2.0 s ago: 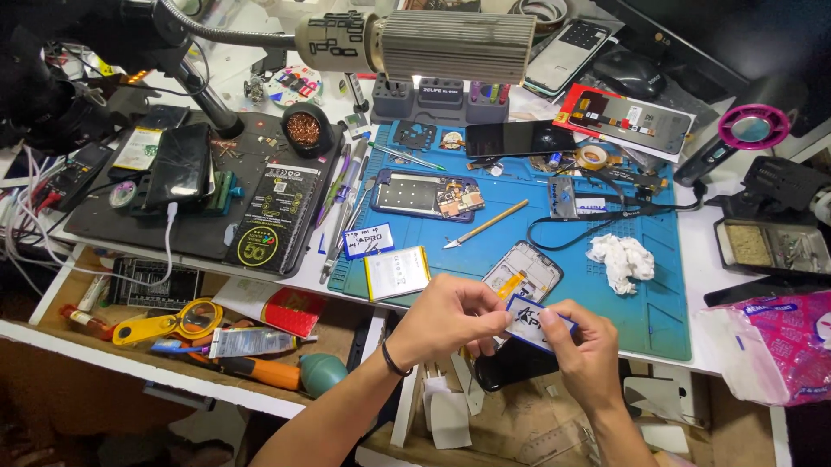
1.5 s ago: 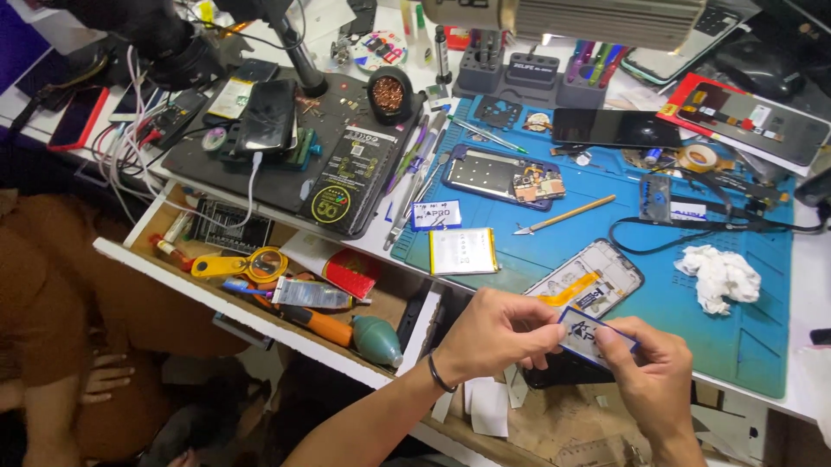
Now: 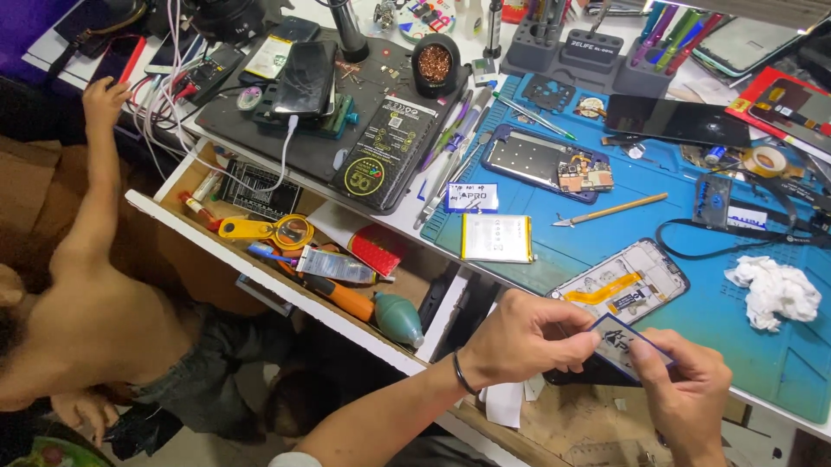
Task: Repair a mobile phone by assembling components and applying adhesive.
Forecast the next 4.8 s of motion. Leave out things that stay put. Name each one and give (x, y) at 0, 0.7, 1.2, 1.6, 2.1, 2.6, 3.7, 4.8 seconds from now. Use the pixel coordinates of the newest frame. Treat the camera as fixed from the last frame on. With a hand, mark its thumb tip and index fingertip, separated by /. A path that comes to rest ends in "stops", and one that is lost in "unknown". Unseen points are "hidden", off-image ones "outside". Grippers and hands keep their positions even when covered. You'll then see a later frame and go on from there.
blue and white labeled card: (626, 348) (628, 354) (716, 335) (735, 330) (734, 331) (725, 335) (727, 326) (733, 333)
gold-handled craft knife: (613, 210) (613, 210) (613, 210) (627, 212) (660, 178) (582, 215) (679, 272) (690, 260)
left hand: (596, 338)/(589, 352) (602, 348)/(600, 356) (672, 323)/(689, 317) (616, 217)/(600, 207) (637, 193)/(625, 191) (565, 221)/(581, 203) (698, 331)/(707, 312) (699, 316)/(685, 319)
right hand: (638, 342)/(629, 350) (637, 347)/(619, 348) (700, 341)/(694, 322) (743, 323)/(733, 317) (744, 325)/(731, 315) (730, 327)/(719, 318) (732, 336)/(745, 327) (705, 337)/(663, 322)

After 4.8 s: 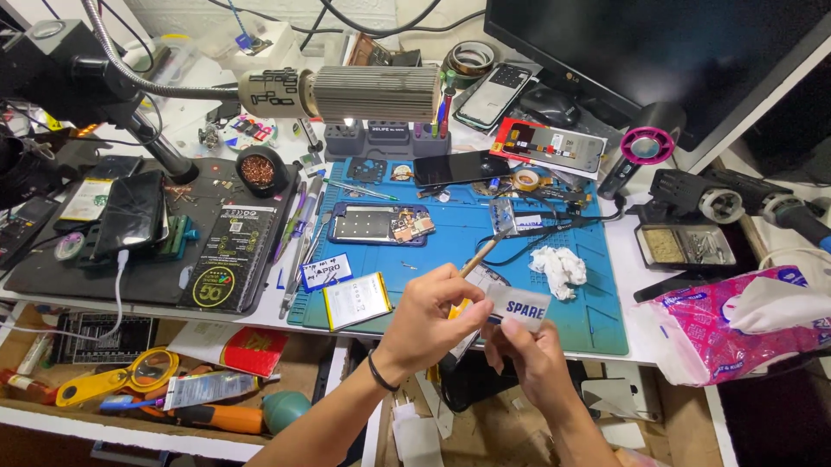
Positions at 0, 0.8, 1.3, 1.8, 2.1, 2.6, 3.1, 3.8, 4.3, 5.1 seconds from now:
blue and white labeled card: (519, 307) (529, 304) (525, 307) (527, 309) (528, 311) (529, 312) (533, 312) (536, 314) (535, 314) (525, 320)
gold-handled craft knife: (469, 266) (478, 320) (487, 333) (490, 332) (489, 334) (489, 331) (488, 331) (489, 330) (490, 330) (460, 339)
left hand: (488, 304)/(483, 310) (469, 340)/(481, 320) (485, 344)/(484, 345) (488, 342)/(480, 347) (486, 342)/(480, 343) (485, 337)/(477, 343) (485, 340)/(477, 342) (484, 338)/(476, 342) (486, 336)/(479, 336) (470, 344)/(486, 314)
right hand: (509, 317)/(487, 318) (514, 312)/(507, 325) (512, 316)/(511, 322) (514, 318)/(511, 337) (514, 320)/(511, 332) (515, 322)/(513, 325) (517, 321)/(514, 327) (516, 323)/(515, 333) (516, 326)/(510, 340) (516, 336)/(514, 361)

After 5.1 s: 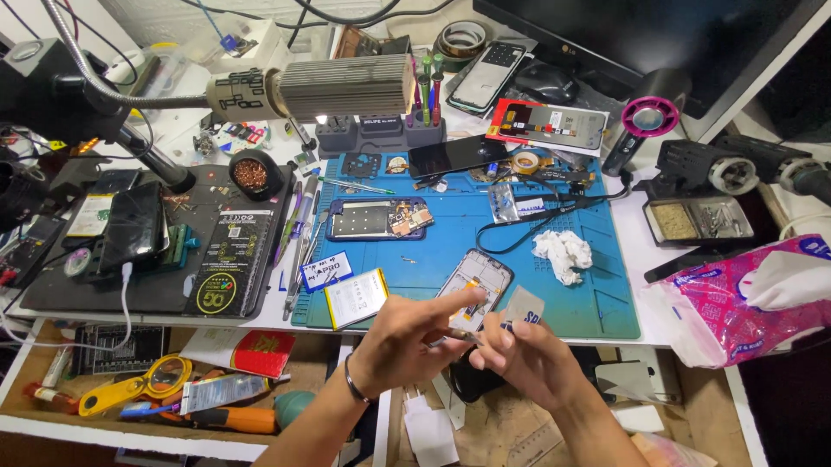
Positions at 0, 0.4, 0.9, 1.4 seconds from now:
blue and white labeled card: (522, 309) (513, 326) (491, 339) (489, 344)
gold-handled craft knife: (451, 333) (445, 306) (440, 293) (458, 300)
left hand: (466, 337)/(478, 306) (476, 318)/(474, 317) (475, 316)/(471, 317) (476, 317)/(468, 327)
right hand: (514, 326)/(513, 352) (555, 294)/(499, 362) (487, 317)/(481, 330) (485, 315)/(478, 334)

